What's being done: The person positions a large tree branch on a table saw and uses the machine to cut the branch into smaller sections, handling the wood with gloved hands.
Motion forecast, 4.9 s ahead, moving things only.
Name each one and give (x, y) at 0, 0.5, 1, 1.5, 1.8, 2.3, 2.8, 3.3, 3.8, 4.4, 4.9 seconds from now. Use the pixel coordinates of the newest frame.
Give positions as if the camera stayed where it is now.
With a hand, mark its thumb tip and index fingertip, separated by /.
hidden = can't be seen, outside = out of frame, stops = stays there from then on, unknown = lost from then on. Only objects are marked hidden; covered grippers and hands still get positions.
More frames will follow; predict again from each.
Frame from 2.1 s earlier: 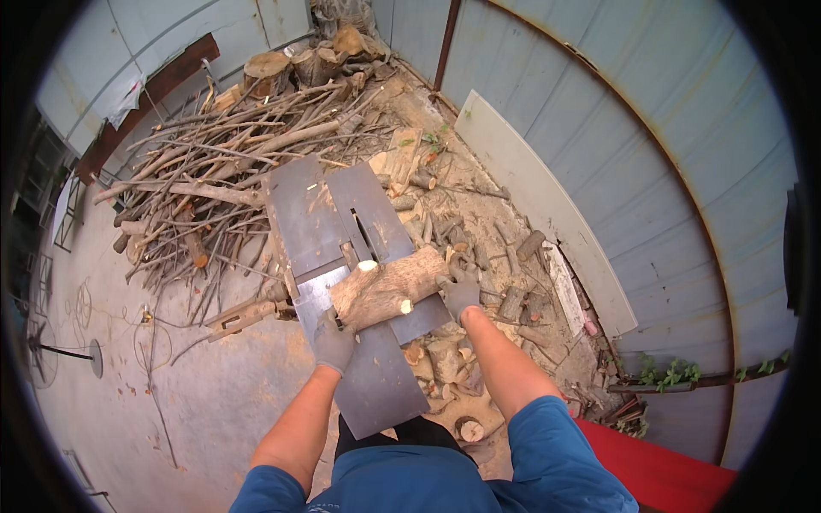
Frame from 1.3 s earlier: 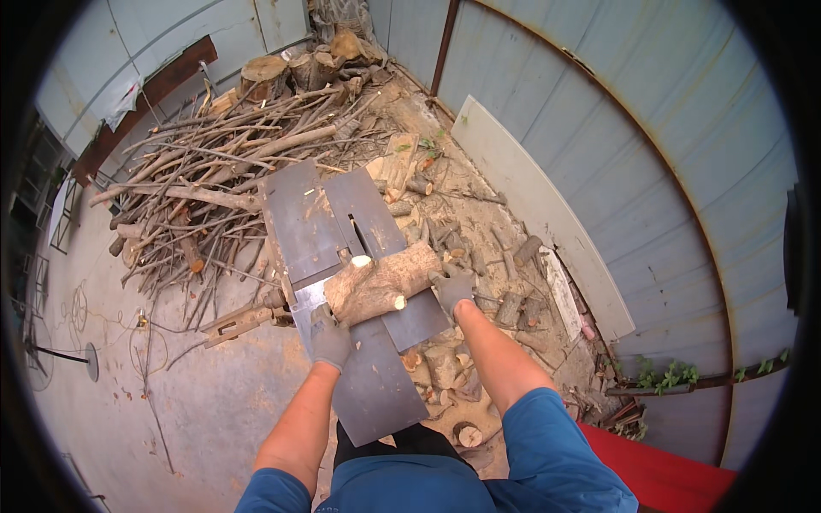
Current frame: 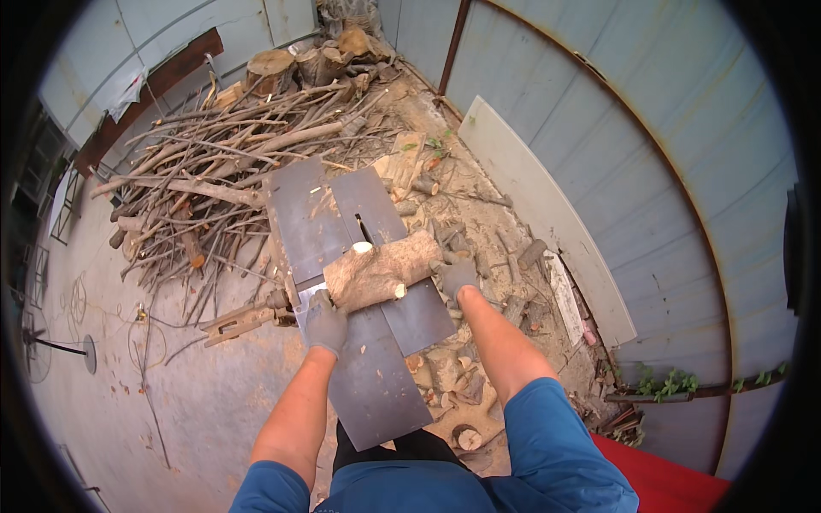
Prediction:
short thick log with branch stubs: (382, 272) (382, 268) (379, 264) (381, 262) (400, 298) (413, 349) (412, 340) (403, 322) (406, 322) (397, 315) (395, 310)
left hand: (343, 309)/(328, 296) (341, 306)/(319, 287) (341, 302)/(319, 282) (343, 297)/(327, 285) (365, 342)/(350, 335) (386, 389)/(365, 369) (378, 370)/(348, 352) (368, 338)/(349, 339) (369, 350)/(352, 333) (367, 345)/(351, 328) (364, 340)/(348, 323)
right hand: (432, 263)/(438, 255) (431, 259)/(437, 251) (430, 254)/(434, 245) (430, 253)/(434, 246) (453, 299)/(455, 289) (460, 333)/(466, 314) (454, 326)/(470, 300) (444, 311)/(462, 281) (448, 315)/(463, 296) (448, 305)/(458, 289) (447, 303)/(460, 287)

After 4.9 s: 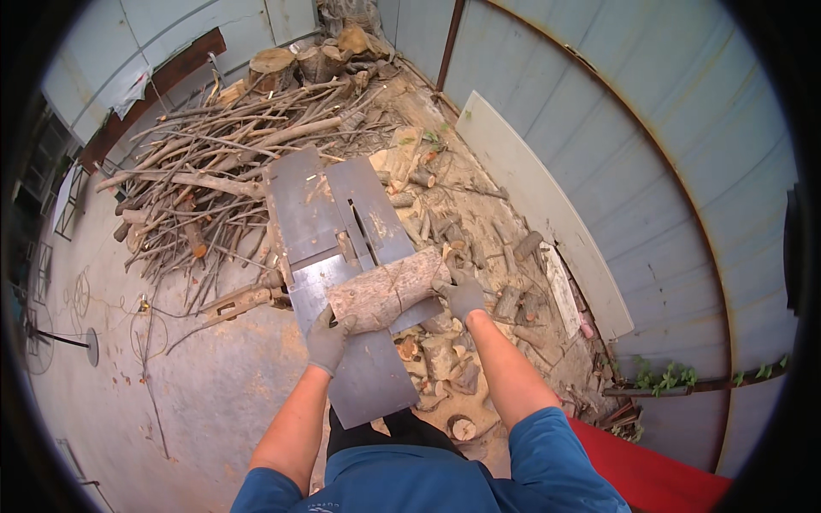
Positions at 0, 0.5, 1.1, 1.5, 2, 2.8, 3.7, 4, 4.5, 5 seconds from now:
short thick log with branch stubs: (384, 290) (381, 286) (382, 281) (380, 277) (377, 272) (374, 263) (374, 252) (372, 257) (391, 387) (392, 389)
left hand: (352, 318)/(339, 303) (351, 314)/(337, 300) (350, 308)/(338, 294) (348, 303)/(335, 289) (346, 297)/(333, 283) (340, 286)/(328, 275) (338, 274)/(328, 265) (340, 282)/(329, 273) (349, 385)/(335, 372) (341, 387)/(343, 371)
right hand: (434, 283)/(447, 269) (431, 278)/(443, 264) (430, 271)/(440, 260) (427, 268)/(436, 258) (426, 259)/(434, 255) (422, 252)/(429, 241) (419, 244)/(427, 234) (422, 246)/(428, 239) (443, 368)/(456, 363) (438, 362)/(439, 360)

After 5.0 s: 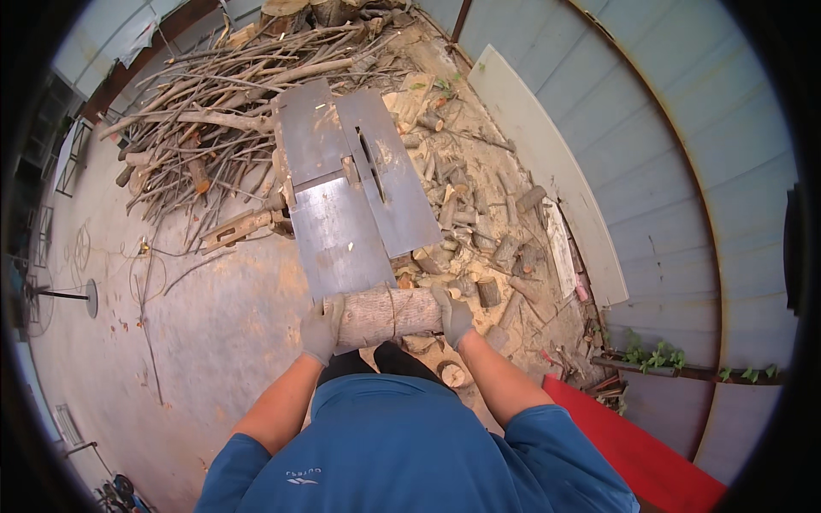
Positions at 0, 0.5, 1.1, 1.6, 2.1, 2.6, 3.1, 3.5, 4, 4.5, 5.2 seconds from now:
short thick log with branch stubs: (386, 315) (375, 313) (372, 301) (380, 314) (395, 248) (384, 226) (380, 220) (380, 217) (381, 212) (381, 203) (395, 293)
left hand: (336, 310)/(339, 294) (328, 304)/(332, 304) (335, 333)/(308, 294) (332, 341)/(315, 318) (350, 274)/(337, 258) (354, 254)/(328, 229) (351, 246)/(325, 221) (353, 240)/(325, 216) (352, 235)/(324, 211) (351, 227)/(324, 204) (363, 307)/(324, 273)
right hand: (434, 291)/(435, 291) (428, 297)/(431, 291) (427, 322)/(442, 282) (422, 327)/(432, 299) (440, 250)/(452, 227) (429, 223)/(454, 193) (427, 213)/(440, 198) (427, 208)/(441, 190) (426, 202)/(441, 184) (424, 192)/(439, 176) (444, 272)/(450, 268)

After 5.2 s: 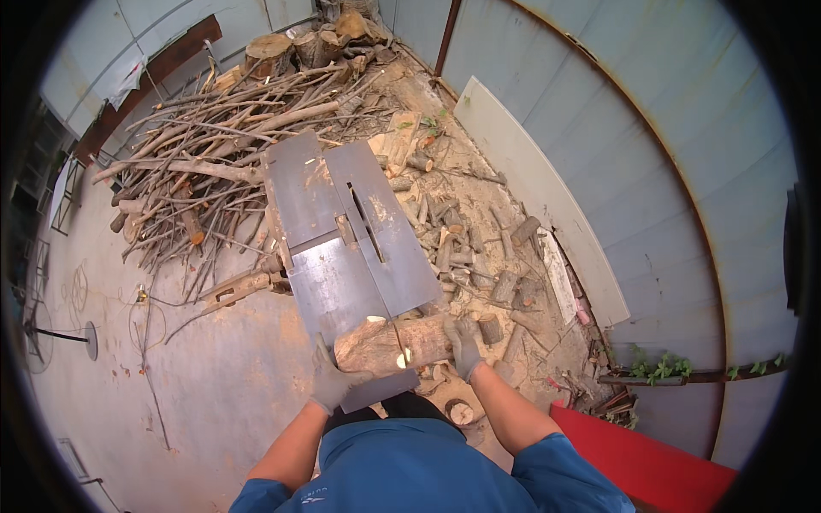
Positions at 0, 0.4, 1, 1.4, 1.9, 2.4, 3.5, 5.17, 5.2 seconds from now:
short thick log with branch stubs: (394, 345) (358, 356) (491, 243) (462, 225) hidden hidden hidden hidden hidden
sawn-off log chunk: hidden (419, 354) (535, 263) (481, 243) hidden hidden hidden hidden hidden
long thick branch: (200, 167) (200, 167) (200, 167) (200, 167) (200, 167) (200, 167) (200, 167) (124, 176) (121, 183)
left hand: (366, 370)/(323, 339) (360, 391)/(333, 343) (428, 337)/(424, 294) (253, 458)/(242, 446) (226, 464)/(228, 460) (206, 465)/(211, 465) (110, 340)/(114, 342) (123, 213)/(137, 219) (119, 207)/(134, 208)
right hand: (440, 325)/(446, 318) (447, 350)/(435, 340) (537, 364)/(527, 352) (434, 445)/(442, 441) (315, 417)/(333, 402) (235, 370)/(253, 357) (188, 285)/(207, 288) (123, 177)/(123, 171) (117, 187)/(118, 181)

